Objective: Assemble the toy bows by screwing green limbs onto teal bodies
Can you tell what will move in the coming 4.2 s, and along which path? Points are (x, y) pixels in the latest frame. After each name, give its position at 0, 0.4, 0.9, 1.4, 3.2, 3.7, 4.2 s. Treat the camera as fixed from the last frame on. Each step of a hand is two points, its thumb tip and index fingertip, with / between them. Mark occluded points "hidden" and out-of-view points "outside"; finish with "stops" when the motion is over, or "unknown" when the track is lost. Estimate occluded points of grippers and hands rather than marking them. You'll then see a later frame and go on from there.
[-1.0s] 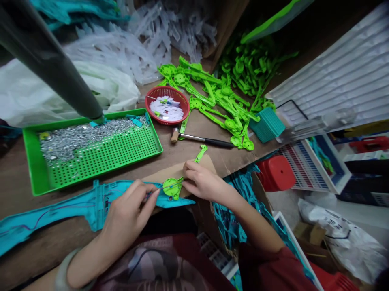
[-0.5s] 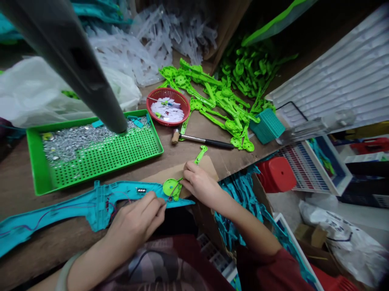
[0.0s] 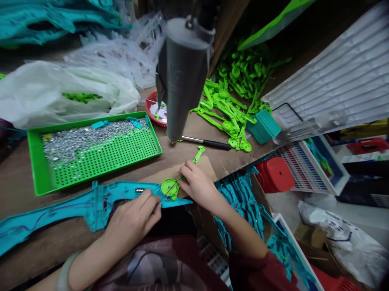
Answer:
teal bow body: (97, 205) (94, 207) (94, 208) (94, 207) (90, 202) (87, 205) (87, 203)
translucent plastic blade insert: hidden hidden hidden hidden hidden (213, 135) (242, 145)
left hand: (158, 202)/(157, 207) (152, 190)/(149, 195) (153, 190)/(150, 195) (152, 187)/(148, 192) (139, 206)/(153, 190) (144, 204)/(155, 196) (144, 203)/(155, 193)
right hand: (179, 180)/(180, 179) (179, 181)/(182, 183) (179, 180)/(181, 182) (178, 181)/(180, 182) (194, 53)/(181, 54) (215, 151)/(217, 142) (234, 155)/(228, 158)

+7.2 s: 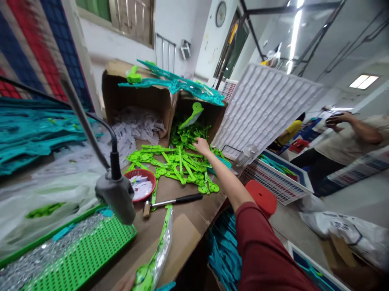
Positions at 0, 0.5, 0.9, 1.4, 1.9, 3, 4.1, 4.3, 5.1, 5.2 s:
green limb cover half: hidden hidden (181, 210) (179, 214) (156, 253) (157, 251) (157, 250) (156, 252) (157, 253) (152, 257)
right hand: (190, 146)/(192, 143) (193, 140)/(195, 136) (191, 243)/(180, 229) (188, 245)/(173, 230) outside/(142, 277) outside/(141, 282) outside/(147, 278) outside/(148, 279) (161, 219)/(169, 251) (151, 232)/(162, 259)

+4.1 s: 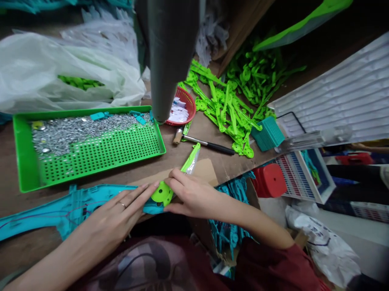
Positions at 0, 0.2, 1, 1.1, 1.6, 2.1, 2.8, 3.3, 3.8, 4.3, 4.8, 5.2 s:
teal bow body: (73, 209) (75, 208) (69, 211) (71, 210) (68, 210) (66, 211) (60, 206) (61, 205) (77, 210) (79, 211) (84, 213) (56, 223)
translucent plastic blade insert: (192, 166) (192, 166) (192, 166) (191, 168) (182, 182) (184, 186) (185, 185) (185, 187) (185, 176) (178, 183) (173, 184) (170, 189)
green limb cover half: (180, 174) (179, 175) (178, 175) (179, 179) (179, 174) (180, 178) (182, 176) (182, 179) (181, 172) (171, 179) (167, 180) (164, 184)
grey electric screwdriver: (170, 53) (170, 53) (170, 53) (170, 53) (170, 53) (170, 53) (170, 53) (170, 53) (170, 53) (130, 46) (143, 83) (218, 37)
left hand: (130, 215)/(160, 194) (129, 213)/(163, 193) (133, 215)/(151, 205) (133, 215)/(154, 205) (131, 220)/(151, 206) (154, 211)/(156, 203) (183, 184)/(184, 182) (178, 187)/(173, 190) (174, 188)/(175, 179) (160, 215)/(169, 198) (158, 214)/(165, 193) (149, 225)/(157, 200)
right hand: (163, 211)/(167, 188) (163, 209)/(167, 189) (230, 155)/(212, 191) (199, 162)/(194, 189) (196, 153)/(195, 153) (192, 149)/(189, 157) (201, 145)/(194, 152) (195, 158)/(192, 160) (201, 147)/(206, 142) (42, 94)/(50, 60) (62, 102)/(85, 88) (100, 81)/(115, 64)

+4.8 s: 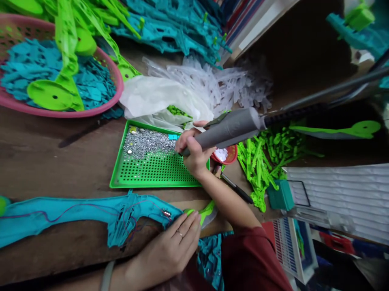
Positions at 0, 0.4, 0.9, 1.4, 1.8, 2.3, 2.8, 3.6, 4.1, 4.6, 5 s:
teal bow body: (125, 216) (109, 220) (115, 218) (109, 222) (94, 227) (107, 223) (110, 223) (115, 221) (114, 221) (116, 225) (116, 224)
translucent plastic blade insert: (210, 218) (205, 222) (204, 222) (206, 223) (200, 221) (205, 214) (206, 216) (209, 212) (211, 210) (206, 216) (207, 220)
green limb cover half: (205, 212) (202, 215) (203, 214) (203, 215) (197, 214) (202, 208) (202, 209) (206, 205) (205, 206) (202, 209) (202, 213)
grey electric screwdriver: (225, 132) (321, 154) (284, 197) (276, 188) (301, 139) (246, 141) (237, 139) (281, 228) (313, 197) (227, 131) (244, 135)
left hand: (192, 244)/(202, 225) (183, 254)/(196, 230) (178, 259)/(194, 234) (178, 259)/(193, 233) (171, 261)/(187, 235) (182, 250)/(194, 227) (181, 241)/(195, 223) (183, 242)/(197, 223) (184, 243)/(198, 223) (186, 241)/(198, 220) (183, 237)/(195, 221)
right hand: (188, 137)/(196, 126) (245, 152)/(250, 140) (256, 186)/(261, 181) (251, 192)/(251, 180) (242, 143)/(243, 133) (212, 140)/(216, 132) (208, 139)/(213, 132) (237, 211)/(240, 196) (263, 189)/(265, 170) (186, 135)/(192, 126) (209, 137)/(210, 122)

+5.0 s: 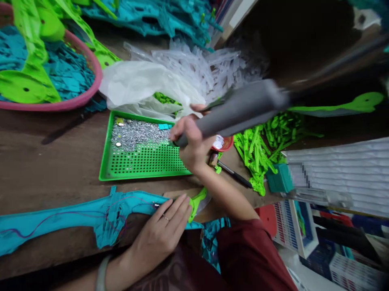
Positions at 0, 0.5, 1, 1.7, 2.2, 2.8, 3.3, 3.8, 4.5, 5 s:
teal bow body: (111, 214) (111, 213) (111, 213) (109, 222) (108, 224) (127, 213) (119, 211) (111, 227) (115, 213) (120, 209)
translucent plastic blade insert: (204, 205) (207, 198) (209, 194) (206, 229) (209, 223) (212, 213) (213, 215) (213, 226) (221, 228) (221, 228)
green limb cover half: (198, 199) (202, 193) (204, 192) (200, 226) (204, 221) (208, 209) (210, 211) (210, 221) (217, 225) (217, 225)
grey electric screwdriver: (234, 113) (295, 261) (270, 274) (262, 156) stops
left hand: (180, 222)/(191, 206) (180, 220)/(192, 209) (182, 222)/(190, 208) (85, 226)/(115, 200) (132, 204)/(155, 200) (154, 212)/(163, 200) (138, 216)/(141, 219) (119, 219)/(129, 216) (118, 238)/(132, 232) (114, 251)/(135, 243)
right hand: (192, 115)/(195, 101) (228, 248)/(241, 218) (211, 259)/(206, 241) (116, 260)/(124, 237) (112, 274)/(108, 263) (117, 266)/(113, 260) (119, 259)/(115, 252) (131, 247)/(120, 246) (153, 210)/(151, 199) (155, 196)/(152, 200)

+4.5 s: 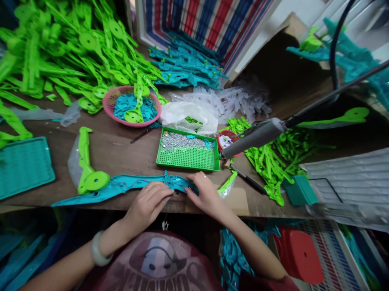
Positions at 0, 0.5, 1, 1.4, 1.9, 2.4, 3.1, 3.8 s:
teal bow body: (165, 183) (166, 184) (170, 187) (172, 189) (173, 189) (172, 190) (171, 188) (171, 187)
left hand: (167, 197)/(176, 192) (164, 205)/(176, 202) (163, 206)/(173, 203) (163, 208)/(174, 204) (168, 200)/(173, 197) (182, 187)/(184, 183) (176, 192)/(178, 191) (176, 201)/(182, 193)
right hand: (185, 188)/(184, 180) (185, 183)/(183, 185) (185, 187)/(181, 178) (188, 186)/(184, 179) (196, 190)/(188, 188) (194, 206)/(191, 199) (183, 191)/(180, 191) (183, 184)/(182, 189)

